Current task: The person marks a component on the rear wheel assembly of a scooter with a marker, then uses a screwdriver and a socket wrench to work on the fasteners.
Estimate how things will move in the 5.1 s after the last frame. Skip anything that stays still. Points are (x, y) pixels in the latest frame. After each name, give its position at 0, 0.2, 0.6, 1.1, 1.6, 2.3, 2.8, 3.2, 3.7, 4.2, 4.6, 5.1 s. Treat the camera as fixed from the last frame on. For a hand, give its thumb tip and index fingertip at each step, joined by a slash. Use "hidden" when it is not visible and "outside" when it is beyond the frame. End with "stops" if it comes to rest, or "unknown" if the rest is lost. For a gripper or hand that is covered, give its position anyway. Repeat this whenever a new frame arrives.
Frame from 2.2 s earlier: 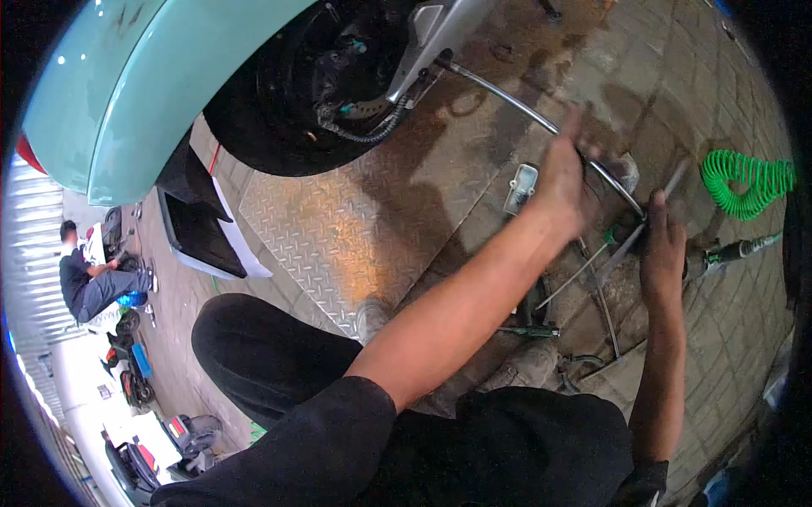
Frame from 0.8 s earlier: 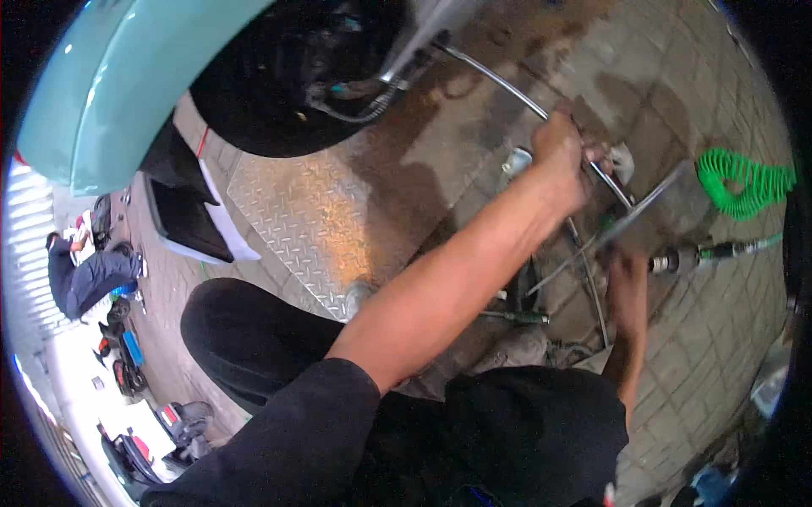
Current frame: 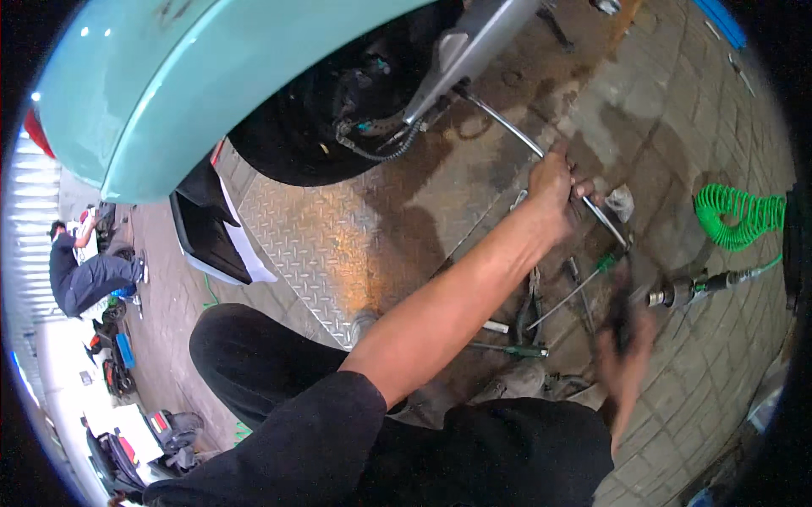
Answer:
long chrome T-handle socket wrench: (548, 158) (557, 159) (557, 170) (567, 166) (553, 168) (612, 255) stops
white paint marker with teal tip: (495, 326) (495, 326) (495, 326) (495, 326) (478, 323) (549, 257) (625, 178) (505, 143) (493, 129) (490, 124) (480, 133) (495, 124)
small teal marker cap: hidden hidden hidden hidden (455, 318) (493, 248) (347, 231) (381, 230) (380, 239) (375, 235) stops
left hand: (563, 146)/(567, 165) (572, 140)/(577, 158) (565, 145)/(566, 162) (558, 134)/(571, 152) (460, 332)/(463, 301) (510, 259)/(510, 240) (342, 211)/(340, 261) (384, 226)/(381, 256) (392, 238)/(382, 263) (384, 236)/(377, 259) (391, 236)/(380, 260) (388, 243)/(377, 260)
right hand: (602, 322)/(621, 285) (616, 282)/(626, 258) (595, 294)/(612, 268) (630, 247)/(618, 256) (640, 231)/(605, 247) (558, 258)/(538, 266) (641, 180)/(606, 180) (469, 143)/(482, 137) (456, 131)/(471, 124) (456, 127)/(471, 118) (446, 140)/(460, 131) (464, 125)/(476, 119)

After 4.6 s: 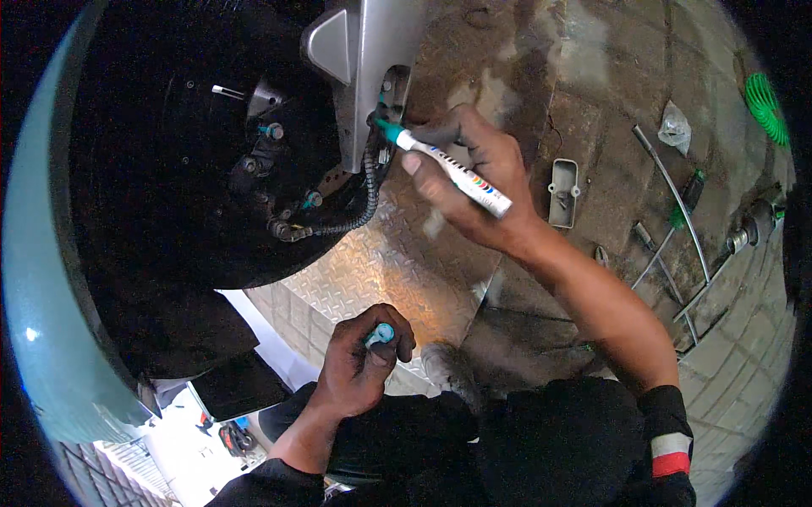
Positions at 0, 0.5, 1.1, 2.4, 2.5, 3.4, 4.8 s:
white paint marker with teal tip: (444, 165) (460, 146) (474, 142) (538, 187) (543, 224) (545, 375) hidden
small teal marker cap: (382, 333) (382, 335) (389, 333) (398, 315) (402, 311) (476, 357) hidden
small silver swingarm cover: (563, 193) (563, 193) (563, 193) (563, 193) (563, 193) (563, 193) (530, 221)
left hand: (391, 346)/(401, 344) (394, 346)/(399, 345) (406, 342)/(405, 341) (383, 306)/(412, 328) (384, 309)/(410, 326) (501, 355)/(469, 387) (514, 202)/(549, 189)
right hand: (415, 168)/(431, 142) (428, 137)/(442, 115) (438, 132)/(457, 112) (502, 180)/(515, 160) (531, 238)/(531, 196) (565, 408)/(564, 384) (569, 261)/(567, 209)

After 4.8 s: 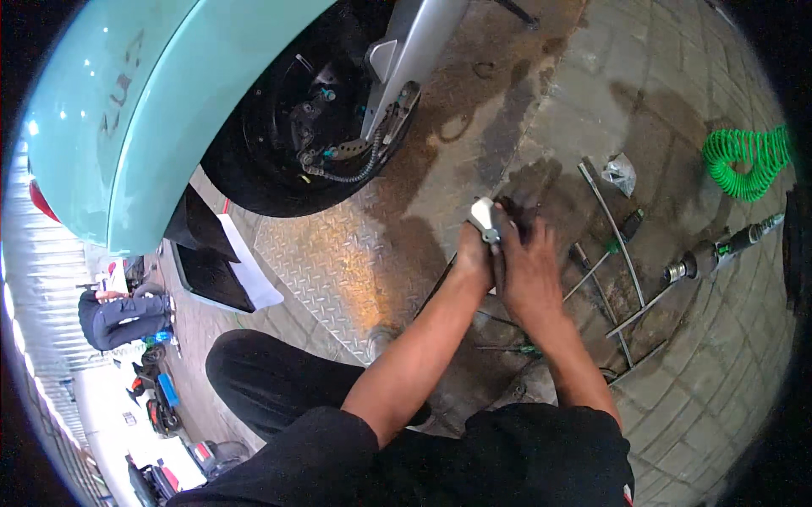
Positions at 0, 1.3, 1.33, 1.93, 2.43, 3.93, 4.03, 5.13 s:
small silver swingarm cover: (485, 219) (402, 117) stops
long screwdriver with green and black handle: (609, 251) (609, 251) (609, 251) (609, 251) (609, 251) (572, 294) (570, 290) (557, 281)
left hand: (475, 202)/(505, 199) (357, 157)/(363, 166) (362, 158)/(371, 168) (361, 154)/(390, 160) (404, 209)/(420, 197) (460, 185)/(467, 180) (459, 178)/(469, 175) (455, 150)/(466, 152)
right hand: (509, 245)/(512, 204) (391, 127)/(407, 128) (394, 127)/(410, 127) (381, 155)/(416, 117) (391, 139)/(425, 120) (562, 356)/(582, 299) (564, 357)/(588, 299) (568, 328)/(577, 282)

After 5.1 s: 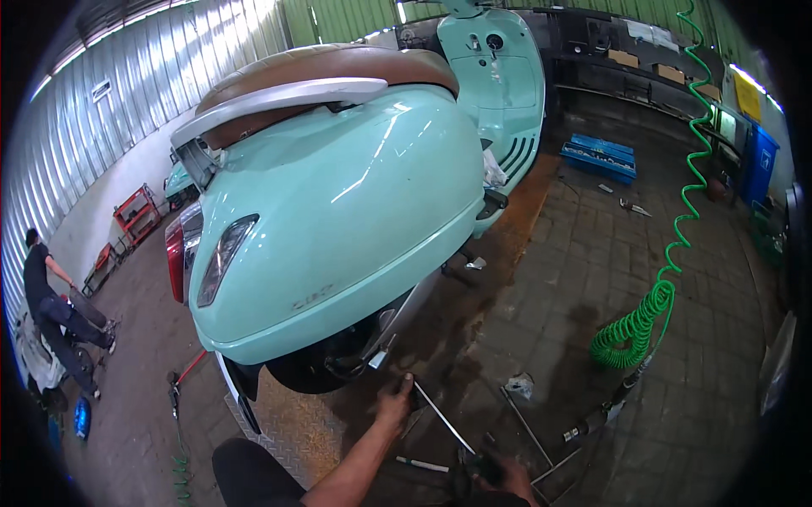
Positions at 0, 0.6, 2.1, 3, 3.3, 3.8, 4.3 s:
long screwdriver with green and black handle: (467, 447) (458, 444) (442, 395) (440, 389) (447, 387) (450, 384) (439, 384)
left hand: (408, 375)/(414, 377) (403, 359)/(405, 356) (382, 361)/(365, 344) (376, 361)/(358, 344) (373, 358)/(354, 344) (373, 355)/(348, 341) (369, 354)/(345, 340)
right hand: (477, 473)/(482, 449) (459, 474)/(474, 452) (459, 419)/(463, 398) (465, 406)/(482, 387) (472, 401)/(490, 392) (474, 398)/(493, 387) (467, 397)/(480, 391)

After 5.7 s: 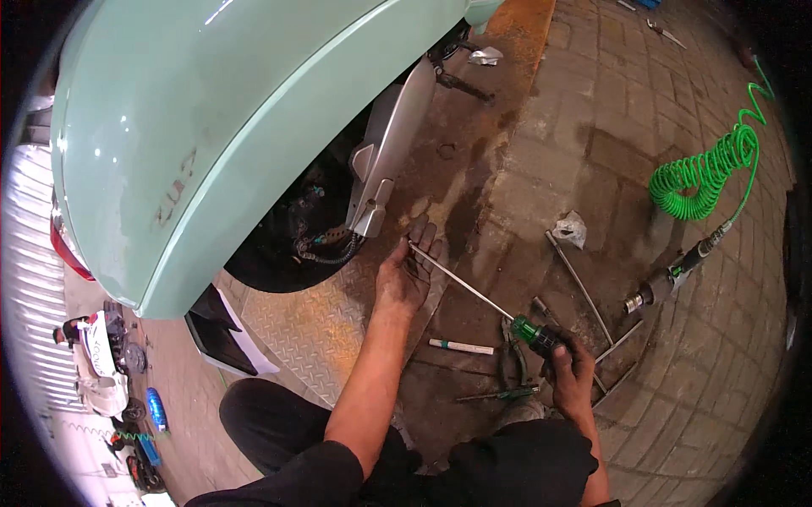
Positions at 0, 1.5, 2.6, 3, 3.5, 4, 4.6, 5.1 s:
white paint marker with teal tip: (463, 347) (463, 347) (463, 347) (463, 347) (461, 347) (503, 313) (445, 229) (404, 230)
small teal marker cap: (438, 342) (438, 342) (438, 342) (438, 342) (434, 345) (459, 322) (424, 404) (418, 402)
long screwdriver with green and black handle: (506, 314) (467, 267) (474, 254) (475, 252) (473, 250) (541, 280) stops
left hand: (403, 238)/(416, 224) (375, 215)/(382, 204) (396, 212)/(401, 210) (448, 318)/(439, 296) (431, 350)/(430, 331) (454, 327)/(453, 322) (418, 408)/(425, 404) (414, 404)/(415, 401)
right hand: (557, 346)/(553, 333) (524, 292)/(527, 278) (525, 291)/(543, 263) (542, 262)/(545, 265) (535, 258)/(524, 275) (515, 302)/(513, 295) (451, 224)/(448, 216) (400, 225)/(405, 228)

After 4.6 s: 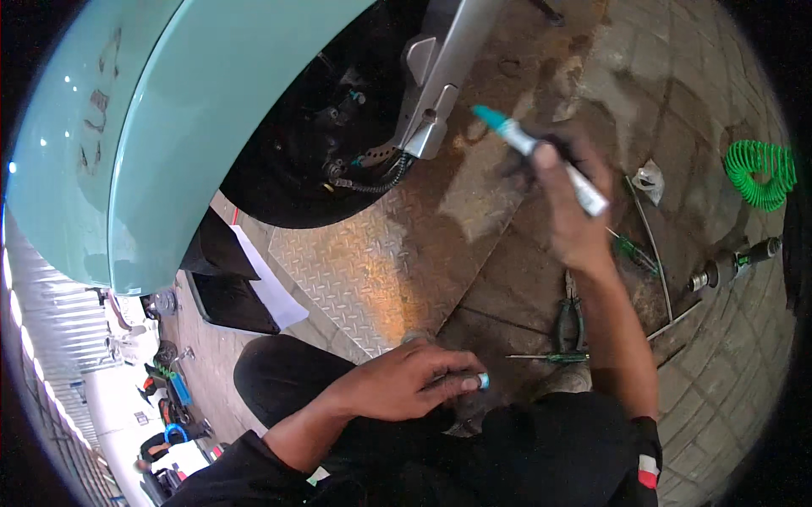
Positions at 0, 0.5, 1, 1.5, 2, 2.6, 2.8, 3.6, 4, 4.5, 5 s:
white paint marker with teal tip: (540, 158) (474, 152) (474, 145) (520, 141) (501, 147) (505, 143) (524, 153) (544, 328) (540, 342) (499, 279) (554, 312)
small teal marker cap: (481, 382) (472, 374) (470, 369) (464, 362) (466, 354) (465, 345) (471, 336) (475, 321) (479, 336) hidden hidden
long screwdriver with green and black handle: (610, 232) (610, 232) (610, 232) (610, 232) (610, 232) (610, 232) (610, 232) (610, 232) (610, 232) (611, 233) (649, 252)
left hand: (475, 388)/(480, 378) (468, 378)/(468, 370) (464, 378)/(466, 367) (461, 371)/(460, 360) (462, 360)/(460, 352) (459, 352)/(459, 345) (461, 341)/(460, 337) (463, 307)/(470, 322) (473, 317)/(476, 335) (483, 314)/(484, 311) (563, 346)/(538, 313)
right hand: (545, 152)/(535, 140) (467, 147)/(471, 151) (468, 136)/(469, 138) (518, 128)/(506, 135) (487, 134)/(470, 145) (485, 128)/(479, 142) (498, 134)/(486, 145) (545, 320)/(528, 321) (532, 341)/(516, 340) (625, 249)/(628, 222) (650, 293)/(662, 269)

